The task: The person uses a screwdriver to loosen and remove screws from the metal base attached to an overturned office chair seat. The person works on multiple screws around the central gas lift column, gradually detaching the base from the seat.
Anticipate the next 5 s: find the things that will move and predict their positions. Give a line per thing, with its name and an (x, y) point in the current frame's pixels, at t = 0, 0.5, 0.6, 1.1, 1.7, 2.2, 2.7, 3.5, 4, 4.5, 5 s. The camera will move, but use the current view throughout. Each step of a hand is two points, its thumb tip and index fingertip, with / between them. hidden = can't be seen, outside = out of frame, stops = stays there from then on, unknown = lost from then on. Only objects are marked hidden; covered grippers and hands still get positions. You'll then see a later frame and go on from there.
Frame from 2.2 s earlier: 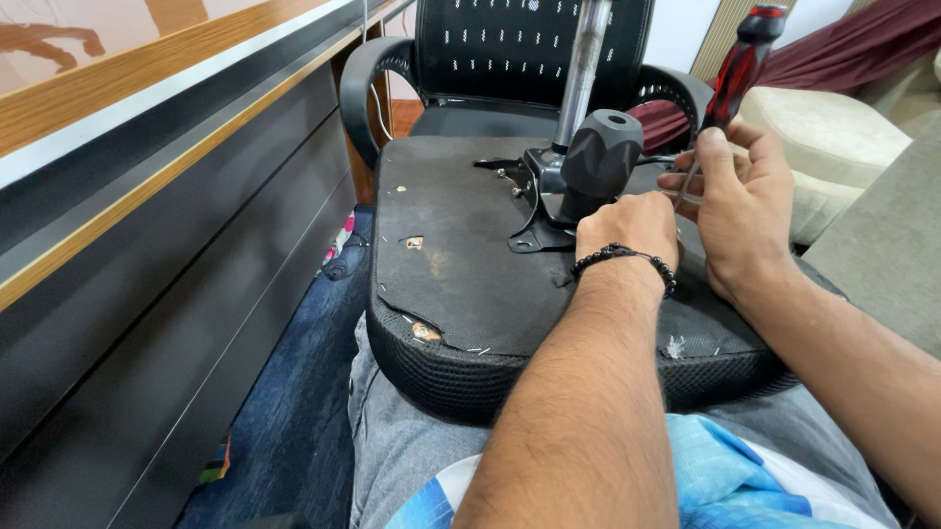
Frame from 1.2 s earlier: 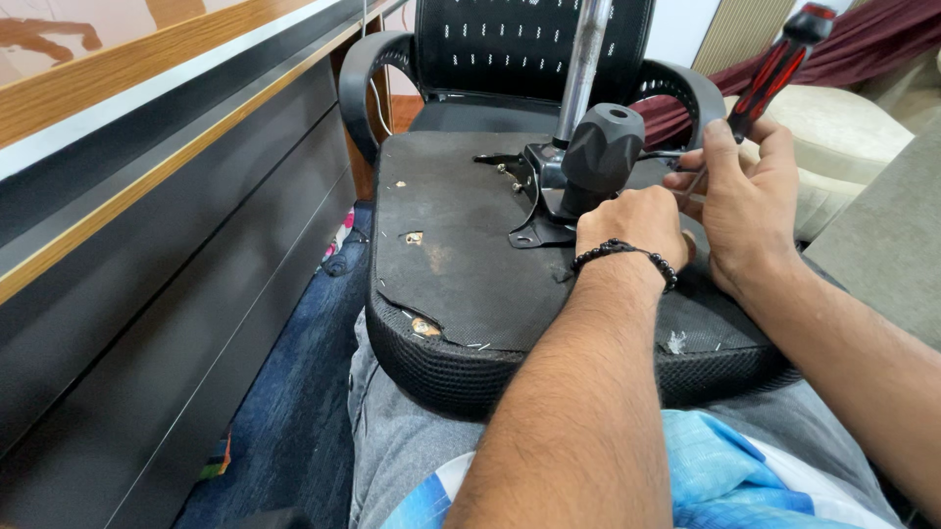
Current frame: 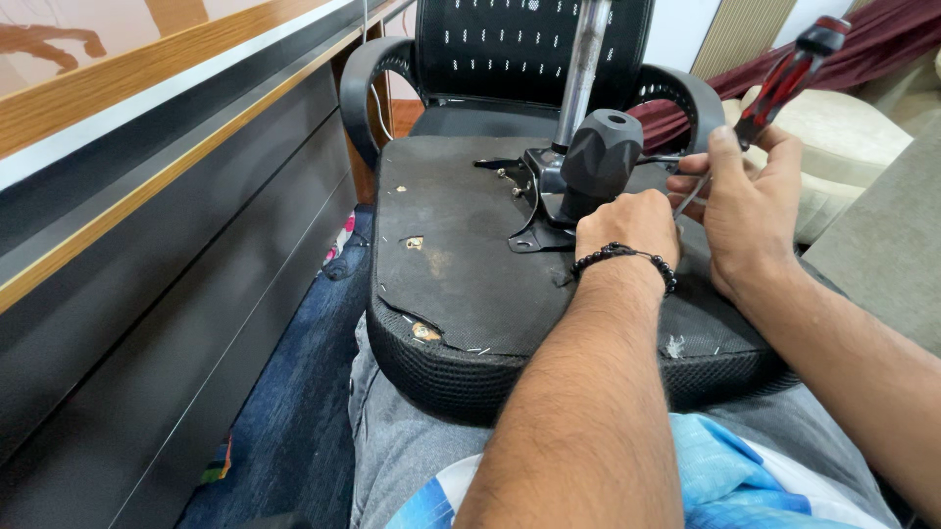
red and black screwdriver: (750, 126) (747, 121) (745, 121) (725, 116) (717, 116) (728, 117) (734, 119) (726, 114) (704, 116) (713, 114) (744, 124)
right hand: (725, 137)/(739, 127) (731, 130)/(710, 124) (736, 125)/(710, 126) (724, 126)/(715, 128) (719, 135)/(731, 128) (733, 133)/(716, 133) (713, 127)/(730, 130) (724, 133)/(708, 128) (705, 134)/(712, 130) (703, 135)/(716, 127) (719, 126)/(705, 134)

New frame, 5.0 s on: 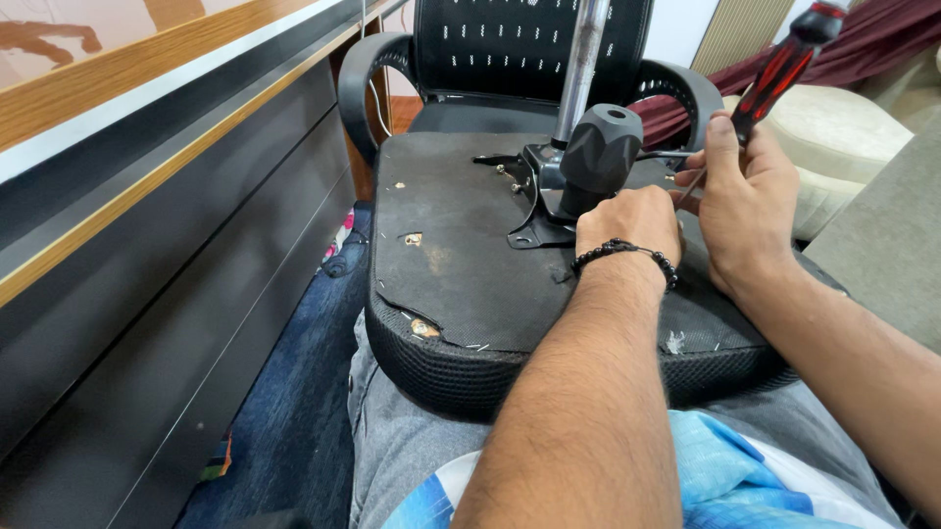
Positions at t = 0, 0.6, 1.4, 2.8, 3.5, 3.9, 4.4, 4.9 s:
red and black screwdriver: (745, 118) (738, 112) (735, 108) (748, 112) (733, 109) (729, 106) (732, 108) (737, 108)
right hand: (720, 120)/(705, 128) (735, 129)/(724, 119) (743, 127)/(737, 116) (735, 128)/(749, 125) (712, 122)/(733, 121) (732, 116)/(709, 134) (728, 118)/(706, 117) (723, 120)/(737, 124)

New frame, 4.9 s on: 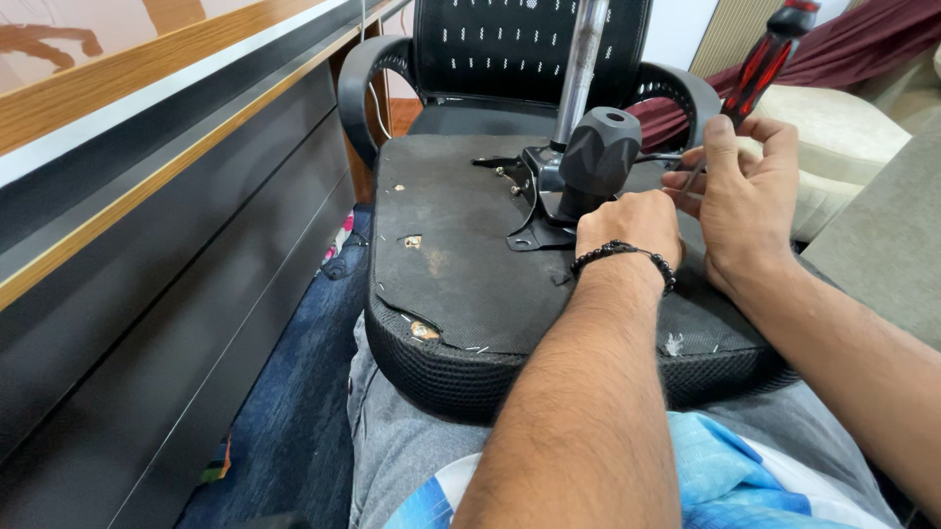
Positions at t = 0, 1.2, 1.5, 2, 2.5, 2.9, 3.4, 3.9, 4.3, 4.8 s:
red and black screwdriver: (734, 112) (733, 111) (727, 113) (750, 123) (738, 114) (730, 114) (731, 114) (742, 117) (723, 110) (728, 110)
right hand: (719, 124)/(734, 127) (725, 129)/(730, 119) (706, 134)/(716, 119) (722, 132)/(747, 121) (711, 130)/(719, 113) (730, 131)/(710, 132) (736, 128)/(730, 122) (735, 132)/(740, 123) (712, 130)/(719, 118) (721, 125)/(712, 116)

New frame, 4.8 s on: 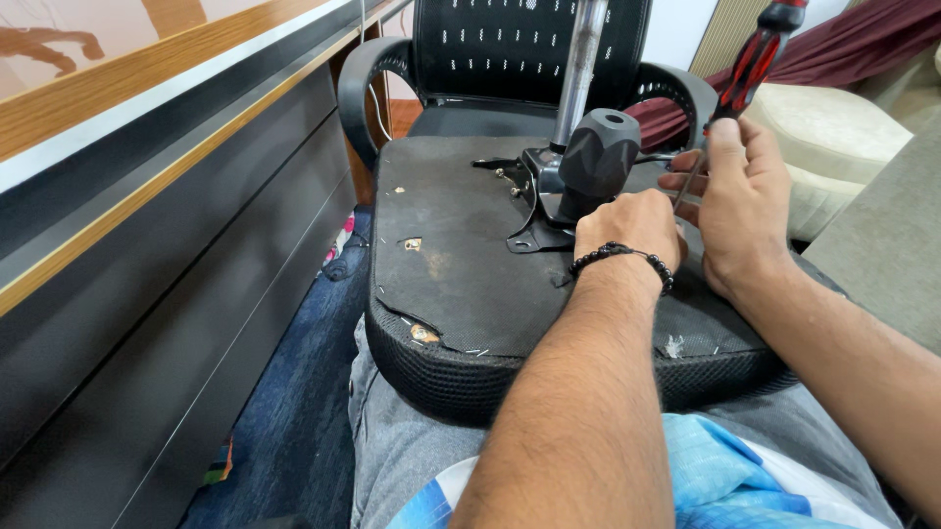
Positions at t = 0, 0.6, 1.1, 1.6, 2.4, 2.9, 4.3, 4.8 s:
red and black screwdriver: (728, 112) (741, 117) (728, 116) (719, 117) (749, 113) (759, 117) (744, 113) (685, 122)
right hand: (722, 127)/(712, 118) (720, 131)/(738, 118) (706, 132)/(720, 126) (735, 128)/(699, 138) (746, 128)/(736, 122) (732, 126)/(727, 128) (735, 125)/(741, 128) (705, 123)/(712, 119)

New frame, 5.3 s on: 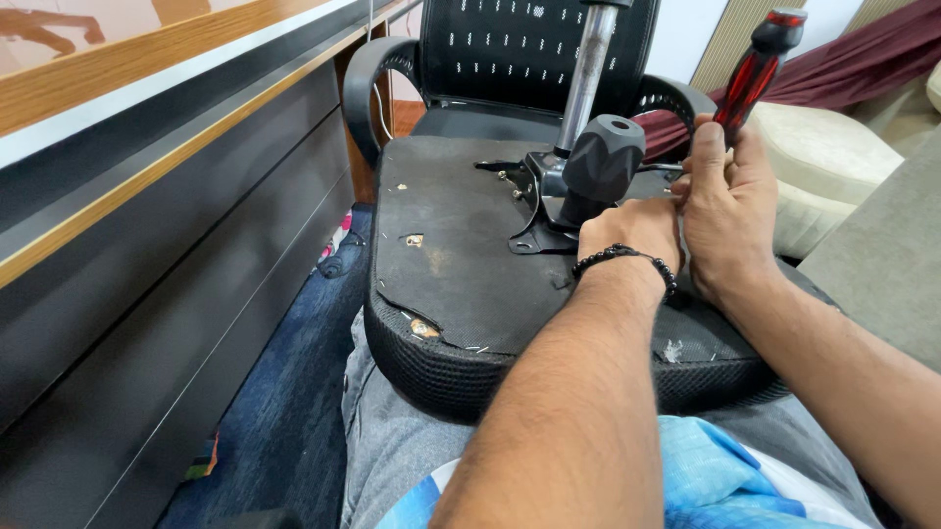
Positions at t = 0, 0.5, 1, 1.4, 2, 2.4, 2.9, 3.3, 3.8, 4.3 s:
red and black screwdriver: (728, 122) (749, 122) (746, 131) (735, 121) (731, 127) (711, 122) (713, 122) (704, 124) (717, 125) (718, 121)
left hand: (667, 223)/(664, 230) (672, 255)/(661, 240) (658, 230)/(658, 229) (665, 242)/(661, 234) stops
right hand: (709, 130)/(698, 124) (739, 129)/(739, 133) (748, 140)/(745, 139) (737, 140)/(715, 139) (696, 157)/(687, 151) (682, 166)/(693, 162) (691, 159)/(677, 165) (684, 164)/(688, 163) (696, 161)/(677, 164) (690, 159)/(698, 161)

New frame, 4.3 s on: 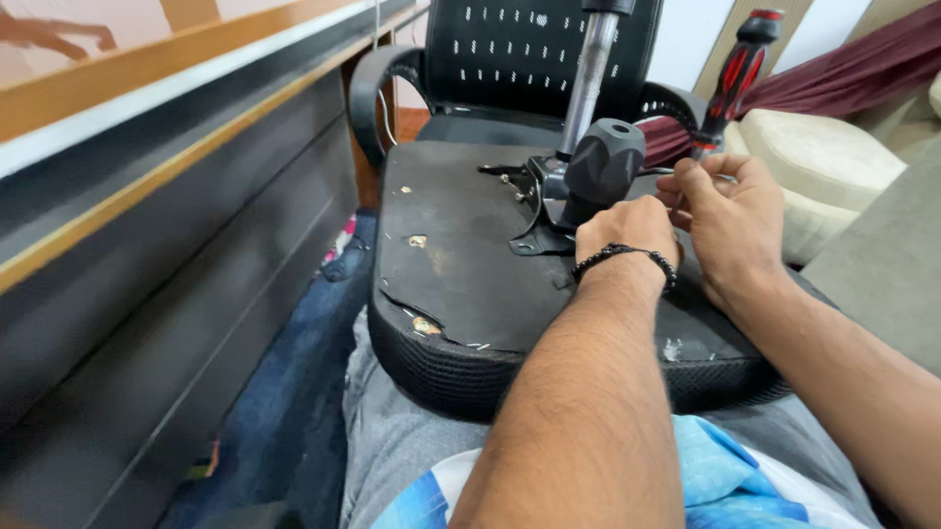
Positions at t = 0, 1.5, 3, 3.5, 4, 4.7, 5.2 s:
red and black screwdriver: (713, 126) (720, 138) (721, 164) (723, 164) (717, 171) (753, 172) (829, 186)
silver screw: hidden hidden (644, 258) (609, 242) (608, 270) (679, 242) (679, 242)
silver screw: hidden hidden (574, 230) (556, 230) (537, 231) stops
left hand: (666, 245)/(654, 236) (664, 245)/(659, 241) (558, 216)/(561, 206) (526, 223)/(517, 212) (531, 233)/(537, 215) (528, 239)/(543, 219) (526, 236)/(542, 228)
right hand: (686, 164)/(694, 165) (701, 169)/(681, 173) (740, 127)/(719, 142) (754, 126)/(708, 152) (706, 141)/(698, 155) (796, 127)/(752, 151) (882, 162)/(846, 183)

